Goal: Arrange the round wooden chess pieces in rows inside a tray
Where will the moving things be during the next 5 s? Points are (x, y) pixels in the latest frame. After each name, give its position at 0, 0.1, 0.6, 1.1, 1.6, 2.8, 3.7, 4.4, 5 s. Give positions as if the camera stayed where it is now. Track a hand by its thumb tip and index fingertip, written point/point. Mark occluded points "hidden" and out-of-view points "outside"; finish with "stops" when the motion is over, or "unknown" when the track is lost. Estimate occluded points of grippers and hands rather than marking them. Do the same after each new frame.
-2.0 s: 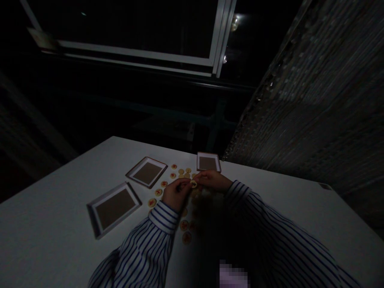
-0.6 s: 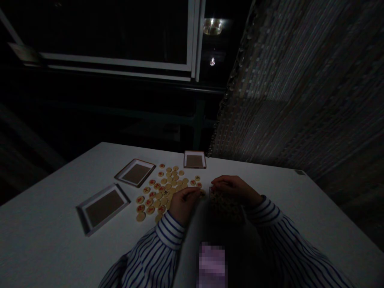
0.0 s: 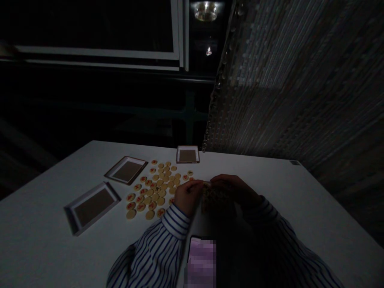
left hand: (203, 185)/(204, 183) (204, 185)/(205, 183) (206, 190)/(207, 188) (208, 192)/(208, 189) (208, 192)/(208, 191) (208, 191)/(208, 190) (201, 189)/(201, 188) stops
right hand: (215, 186)/(211, 184) (216, 185)/(213, 183) (217, 190)/(213, 187) (215, 194)/(210, 191) (216, 195)/(212, 192) (215, 194)/(211, 186) (224, 188)/(221, 183) (223, 190)/(224, 190) (222, 192)/(224, 193)

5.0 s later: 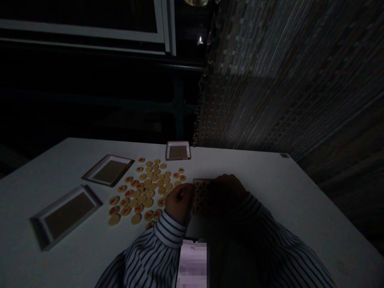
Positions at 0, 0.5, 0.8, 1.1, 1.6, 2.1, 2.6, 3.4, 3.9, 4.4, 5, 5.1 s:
left hand: (191, 188)/(192, 187) (191, 188)/(192, 187) (192, 189)/(193, 187) (191, 189)/(192, 188) (191, 189)/(192, 187) (191, 188)/(192, 187) (191, 189)/(192, 188) (191, 189)/(192, 188) (191, 189)/(193, 188) (183, 183)/(183, 181) (133, 171)/(134, 169) (134, 170)/(135, 169)
right hand: (215, 189)/(216, 189) (214, 187)/(214, 187) (213, 189)/(214, 187) (213, 190)/(213, 187) (219, 188)/(218, 189) (216, 192)/(217, 192) (215, 191)/(216, 191) (217, 189)/(217, 188) (216, 187)/(215, 186) (219, 172)/(216, 169) (214, 171)/(211, 168) (207, 172)/(204, 170)

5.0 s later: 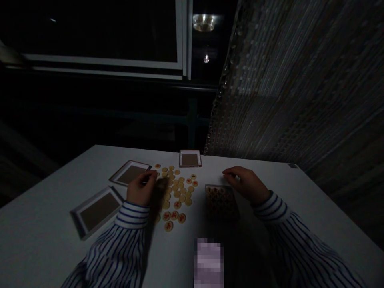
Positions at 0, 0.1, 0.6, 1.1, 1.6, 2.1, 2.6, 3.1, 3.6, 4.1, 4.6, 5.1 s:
left hand: (157, 174)/(156, 173) (156, 174)/(156, 173) (164, 182)/(165, 180) (165, 182)/(167, 179) (170, 170)/(173, 167) (176, 173)/(179, 171) (177, 170)/(178, 170) (177, 170)/(177, 169) (166, 171)/(167, 170) (162, 171)/(162, 170) (163, 171)/(165, 170) (165, 171)/(167, 168)
right hand: (227, 176)/(223, 174) (220, 178)/(217, 176) (189, 178)/(187, 177) (184, 181)/(181, 180) (183, 181)/(181, 179) (181, 170)/(181, 173) (181, 168)/(180, 170) (179, 175)/(177, 170) (183, 176)/(185, 175) (181, 175)/(181, 170) (177, 173)/(179, 174) (174, 168)/(174, 171)

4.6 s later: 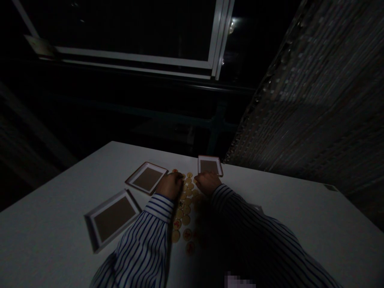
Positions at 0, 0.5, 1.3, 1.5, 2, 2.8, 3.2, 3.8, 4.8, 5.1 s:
round wooden chess piece with dark character: hidden hidden (193, 178) (193, 180) (194, 180) (202, 190) (214, 201) (234, 215) (248, 216) (247, 221)
left hand: (182, 180)/(183, 177) (185, 179)/(186, 176) (192, 178)/(193, 177) (193, 178)/(192, 177) (192, 177)/(193, 177) (201, 187)/(201, 186) (213, 198)/(213, 196) (233, 211)/(233, 208) (244, 219)/(243, 215) (244, 221)/(244, 217)
right hand: (197, 182)/(198, 183) (195, 178)/(193, 179) (195, 177)/(192, 180) (196, 178)/(193, 180) (200, 176)/(197, 178) (218, 183)/(213, 186) (235, 189)/(228, 189) (258, 205)/(247, 201) (262, 218)/(254, 215) (257, 223)/(252, 222)

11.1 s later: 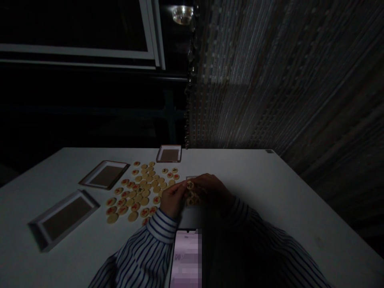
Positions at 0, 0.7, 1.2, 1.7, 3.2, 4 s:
round wooden chess piece with dark character: (190, 185) (200, 178) (209, 173) (211, 175) (210, 179) (210, 180)
left hand: (187, 184)/(190, 184) (189, 185)/(190, 183) (192, 209)/(191, 191) (188, 206)/(191, 193) stops
right hand: (192, 190)/(187, 183) (202, 185)/(198, 175) (211, 177)/(207, 170) (211, 177)/(209, 173) (211, 182)/(210, 178) (211, 181)/(210, 179)

